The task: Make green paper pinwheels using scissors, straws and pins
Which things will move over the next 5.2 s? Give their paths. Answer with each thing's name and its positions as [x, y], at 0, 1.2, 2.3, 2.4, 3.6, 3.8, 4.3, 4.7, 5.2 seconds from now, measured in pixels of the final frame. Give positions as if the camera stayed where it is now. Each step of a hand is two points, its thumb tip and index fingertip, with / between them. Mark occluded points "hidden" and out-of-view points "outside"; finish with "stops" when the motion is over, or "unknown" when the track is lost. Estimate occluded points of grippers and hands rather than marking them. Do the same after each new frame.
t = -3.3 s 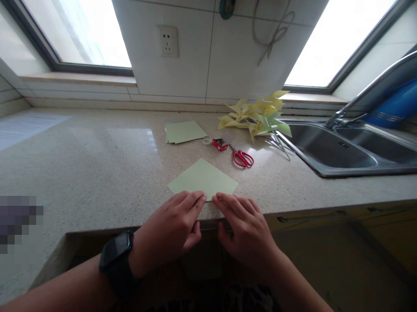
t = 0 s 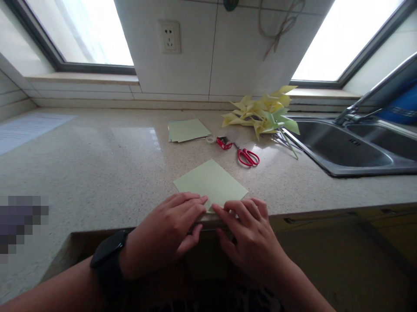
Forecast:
light green paper sheet: [210, 185] [205, 179] [205, 179] [205, 179] [207, 180] stops
left hand: [198, 226]/[208, 217] [191, 227]/[208, 199] [193, 227]/[209, 209] [193, 226]/[209, 209] [192, 228]/[208, 206] [193, 228]/[207, 208] [193, 225]/[207, 206] [192, 226]/[208, 208] [193, 225]/[210, 205]
right hand: [219, 226]/[214, 207] [215, 232]/[204, 218] [216, 234]/[207, 219] [216, 235]/[207, 220] [215, 230]/[205, 212] [215, 231]/[205, 212] [214, 227]/[205, 206] [212, 226]/[205, 200] [211, 226]/[207, 197]

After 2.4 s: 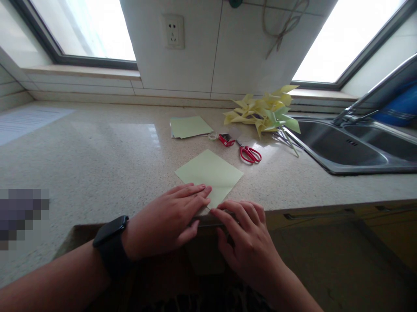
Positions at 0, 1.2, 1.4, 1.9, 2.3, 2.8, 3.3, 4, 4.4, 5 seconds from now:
left hand: [198, 220]/[214, 203] [197, 222]/[213, 200] [198, 222]/[212, 202] [197, 219]/[211, 200] [197, 220]/[212, 202] [198, 219]/[215, 200] [198, 219]/[213, 201] [199, 219]/[213, 203] [198, 218]/[215, 199] [198, 218]/[215, 194]
right hand: [221, 228]/[212, 214] [220, 224]/[210, 206] [219, 225]/[210, 206] [218, 221]/[210, 200] [216, 220]/[210, 195] [215, 220]/[211, 192] [218, 220]/[212, 200] [218, 219]/[212, 201] [220, 217]/[212, 198] [217, 216]/[213, 190]

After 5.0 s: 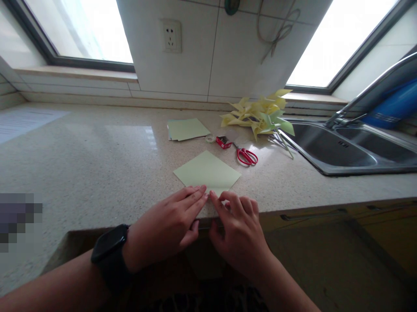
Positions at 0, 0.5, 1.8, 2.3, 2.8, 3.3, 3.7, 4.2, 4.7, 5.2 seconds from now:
light green paper sheet: [207, 173] [206, 173] [205, 171] [206, 175] [212, 182] [217, 181] stops
left hand: [196, 221]/[213, 196] [196, 221]/[211, 197] [195, 222]/[212, 192] [197, 221]/[213, 196] [204, 219]/[215, 205] [204, 223]/[215, 206] [205, 221]/[215, 204] [207, 220]/[217, 203] stops
right hand: [215, 219]/[211, 193] [217, 220]/[212, 196] [207, 220]/[210, 189] [212, 226]/[210, 192] [225, 222]/[216, 206] [225, 217]/[215, 204] [230, 217]/[217, 205] [234, 217]/[221, 204] [233, 217]/[221, 203] [232, 216]/[221, 200]

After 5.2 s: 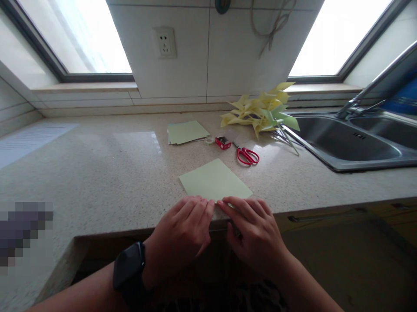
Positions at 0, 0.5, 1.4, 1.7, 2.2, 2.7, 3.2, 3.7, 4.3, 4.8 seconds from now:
left hand: [206, 222]/[215, 203] [205, 223]/[216, 200] [204, 224]/[216, 196] [205, 224]/[217, 197] [205, 223]/[217, 198] [204, 223]/[216, 197] [204, 224]/[216, 196] stops
right hand: [230, 220]/[219, 203] [229, 219]/[220, 196] [228, 221]/[225, 192] [233, 222]/[226, 202] [231, 214]/[221, 202] [230, 215]/[221, 199] [229, 215]/[221, 195] [229, 214]/[222, 193] [222, 220]/[217, 197] [220, 222]/[216, 196]

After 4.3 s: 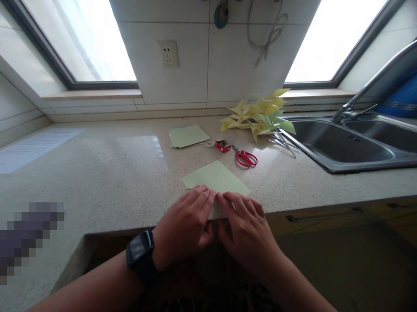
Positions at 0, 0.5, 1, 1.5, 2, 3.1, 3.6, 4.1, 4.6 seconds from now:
left hand: [208, 223]/[218, 195] [210, 224]/[217, 194] [211, 224]/[217, 194] [206, 226]/[219, 203] [208, 224]/[219, 203] [209, 223]/[219, 197] [209, 223]/[218, 201] [213, 226]/[221, 204] [213, 223]/[220, 203]
right hand: [223, 218]/[218, 197] [221, 221]/[217, 196] [220, 222]/[217, 196] [234, 220]/[224, 206] [233, 218]/[224, 203] [227, 220]/[224, 195] [230, 222]/[225, 203] [234, 218]/[223, 202] [234, 218]/[224, 203]

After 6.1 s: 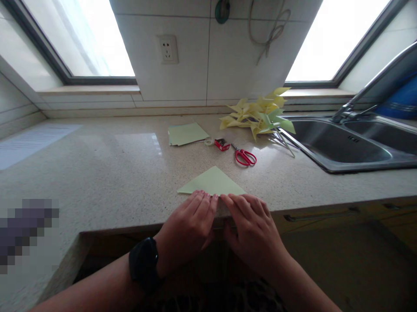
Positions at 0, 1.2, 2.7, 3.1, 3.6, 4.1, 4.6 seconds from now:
light green paper sheet: [214, 183] [213, 181] [213, 183] [217, 192] [216, 191] [216, 190] [215, 188]
right hand: [229, 218]/[221, 198] [225, 218]/[222, 192] [229, 209]/[222, 199] [235, 217]/[224, 206] [236, 220]/[226, 197] [234, 221]/[229, 198] [234, 218]/[227, 195]

